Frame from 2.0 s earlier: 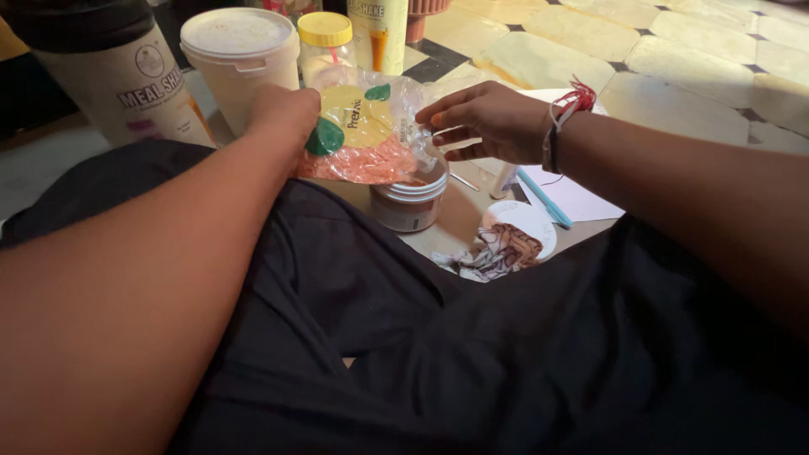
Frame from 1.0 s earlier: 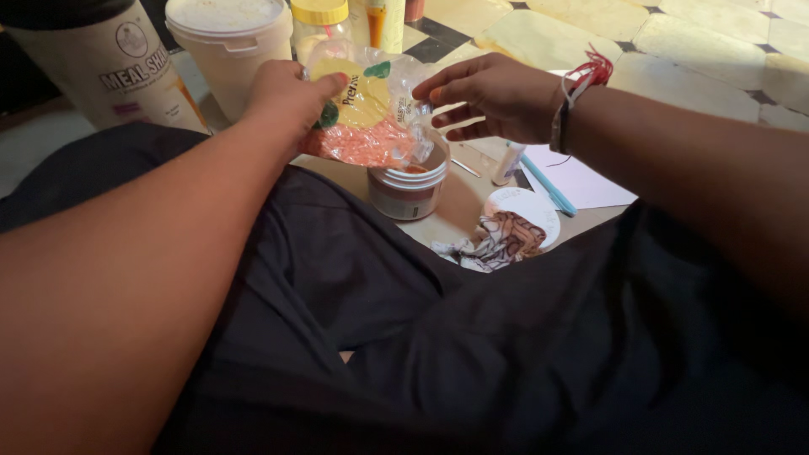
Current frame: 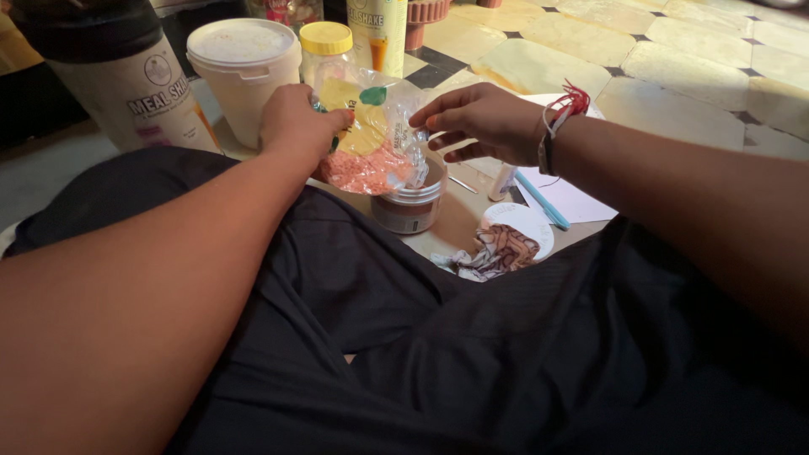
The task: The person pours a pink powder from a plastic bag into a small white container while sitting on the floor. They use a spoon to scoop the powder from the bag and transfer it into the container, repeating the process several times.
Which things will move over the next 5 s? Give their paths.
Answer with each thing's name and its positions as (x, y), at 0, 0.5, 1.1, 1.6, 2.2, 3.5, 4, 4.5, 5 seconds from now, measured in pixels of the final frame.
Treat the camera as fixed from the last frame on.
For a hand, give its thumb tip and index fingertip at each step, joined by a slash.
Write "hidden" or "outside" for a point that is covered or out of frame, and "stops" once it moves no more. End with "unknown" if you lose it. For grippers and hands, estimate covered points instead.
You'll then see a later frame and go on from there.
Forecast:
clear plastic bag of pink lentils: (369, 134) (367, 122) (371, 116) (370, 115) (369, 117) (371, 123) (373, 119) (375, 115) (368, 114)
left hand: (348, 119)/(321, 113) (348, 102)/(317, 104) (354, 94)/(320, 102) (353, 95)/(319, 103) (352, 95)/(317, 102) (353, 102)/(324, 106) (354, 98)/(325, 101) (353, 97)/(322, 93) (344, 94)/(320, 101)
right hand: (430, 124)/(412, 127) (431, 119)/(412, 118) (427, 119)/(412, 117) (426, 121)/(411, 117) (425, 120)/(410, 119) (432, 123)/(413, 122) (434, 124)/(414, 123) (436, 125)/(416, 122) (446, 107)/(437, 96)

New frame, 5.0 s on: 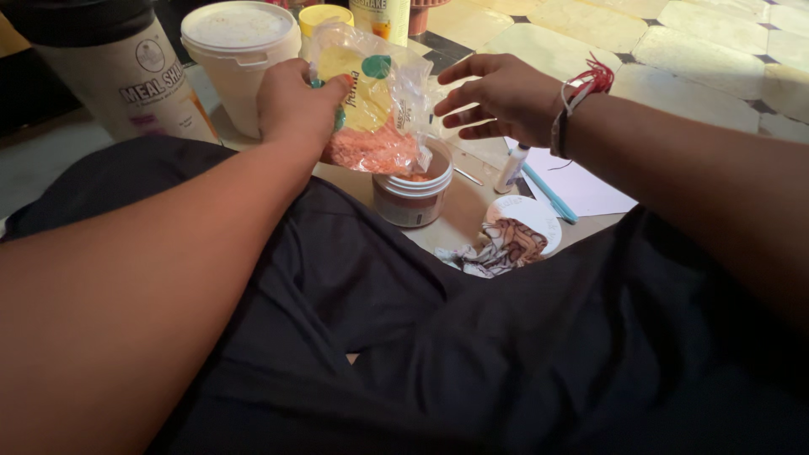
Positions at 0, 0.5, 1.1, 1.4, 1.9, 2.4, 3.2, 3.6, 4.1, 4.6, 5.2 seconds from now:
right hand: (452, 95)/(442, 84) (455, 109)/(442, 106) (451, 107)/(437, 102) (461, 67)/(448, 17) (457, 68)/(425, 50) (462, 91)/(426, 88) (461, 81)/(424, 70) (459, 82)/(422, 70) (457, 85)/(423, 74) (455, 87)/(423, 72) (458, 87)/(429, 61)

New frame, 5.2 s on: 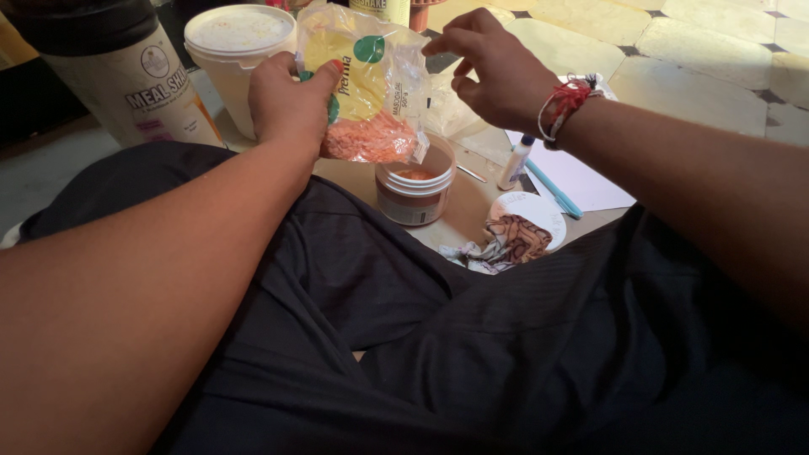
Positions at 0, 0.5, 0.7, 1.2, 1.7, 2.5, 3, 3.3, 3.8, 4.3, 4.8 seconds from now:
left hand: (337, 64)/(313, 89) (338, 64)/(316, 81) (337, 66)/(316, 85) (337, 64)/(315, 81) (338, 64)/(314, 80) (323, 63)/(311, 73) (337, 68)/(315, 86) (321, 67)/(312, 73) (316, 63)/(311, 70) (325, 65)/(313, 78) (331, 63)/(318, 76)
right hand: (457, 82)/(428, 56) (450, 81)/(421, 62) (450, 82)/(424, 66) (449, 81)/(442, 48) (444, 96)/(436, 79) (452, 96)/(439, 83) (452, 97)/(439, 85) (451, 99)/(438, 86) (448, 92)/(437, 84) (445, 95)/(433, 86) (438, 85)/(424, 79)

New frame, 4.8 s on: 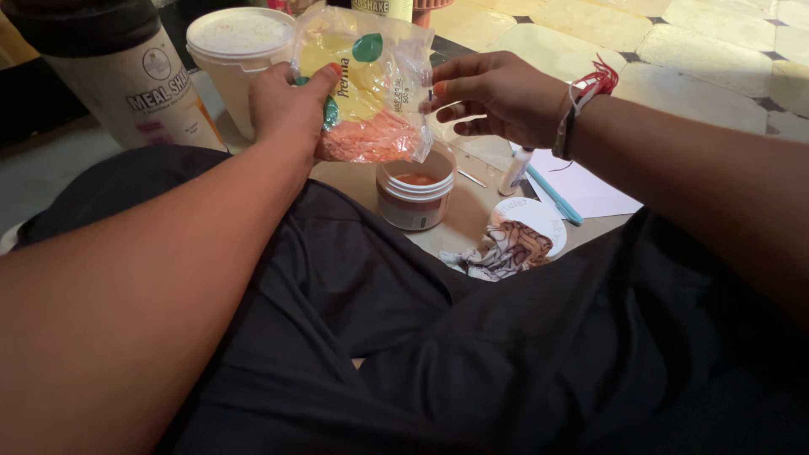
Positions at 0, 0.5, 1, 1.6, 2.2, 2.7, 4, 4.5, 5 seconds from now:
clear plastic bag of pink lentils: (363, 86) (357, 94) (358, 94) (347, 91) (350, 91) (351, 91) (349, 91) (352, 90) (344, 88)
small metal spoon: (470, 178) (470, 178) (470, 178) hidden hidden hidden hidden hidden (460, 98)
left hand: (334, 68)/(322, 81) (329, 74)/(314, 95) (331, 74)/(316, 88) (321, 71)/(308, 80) (324, 74)/(310, 92) (324, 72)/(313, 85) (322, 70)/(314, 79) (325, 72)/(311, 83) (318, 70)/(307, 76)
right hand: (441, 91)/(428, 85) (451, 90)/(437, 87) (450, 94)/(437, 91) (443, 162)/(446, 158) (456, 155)/(454, 151) (445, 150)/(446, 153) (466, 187)/(473, 182) (459, 132)/(476, 132) (498, 79)/(481, 83)

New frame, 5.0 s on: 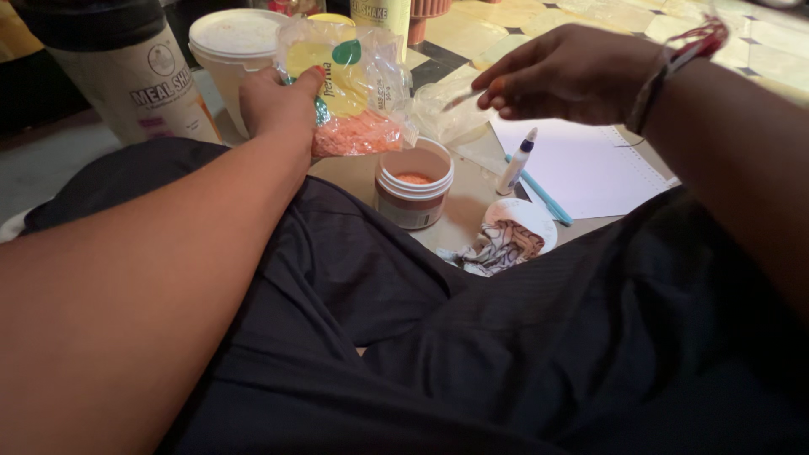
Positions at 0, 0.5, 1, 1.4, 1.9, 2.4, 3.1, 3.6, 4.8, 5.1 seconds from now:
clear plastic bag of pink lentils: (346, 88) (347, 93) (346, 91) (346, 93) (345, 91) (352, 98) (367, 101) (360, 92) stops
small metal spoon: (463, 97) (507, 83) (502, 174) (469, 205) stops
round white lid: (522, 222) (522, 222) (522, 222) (522, 222) (509, 220) (588, 79) (480, 142) stops
left hand: (321, 69)/(310, 75) (322, 72)/(311, 82) (320, 70)/(308, 81) (318, 73)/(305, 81) (316, 71)/(300, 79) (327, 75)/(305, 91) (339, 82)/(317, 101) (333, 68)/(315, 79) (339, 63)/(321, 86) (340, 64)/(321, 81)
right hand: (497, 81)/(481, 85) (531, 68)/(530, 74) (538, 152)/(533, 162) (515, 180)/(521, 191) (485, 224)/(511, 203) (565, 67)/(597, 64) (509, 99)/(516, 104) (543, 22)/(541, 24) (450, 97)/(420, 65) (450, 96)/(420, 70)

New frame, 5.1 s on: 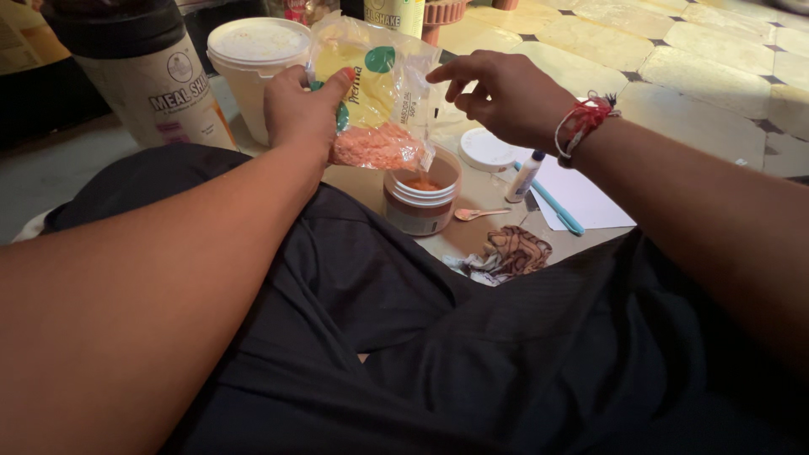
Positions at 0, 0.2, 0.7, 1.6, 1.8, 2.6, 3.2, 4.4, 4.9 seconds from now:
clear plastic bag of pink lentils: (373, 96) (373, 95) (373, 95) (374, 95) (373, 95) (375, 96) (382, 97) (401, 85) (383, 70)
left hand: (351, 72)/(332, 88) (350, 71)/(333, 86) (351, 71)/(332, 89) (350, 70)/(333, 84) (350, 70)/(335, 84) (352, 70)/(335, 83) (356, 72)/(345, 88) (366, 109)/(363, 132) (344, 76)/(370, 94)
right hand: (459, 104)/(430, 78) (459, 108)/(431, 84) (455, 111)/(431, 90) (450, 107)/(429, 85) (449, 112)/(429, 94) (451, 116)/(429, 99) (440, 99)/(435, 102) (452, 75)/(456, 85) (457, 43)/(447, 57)

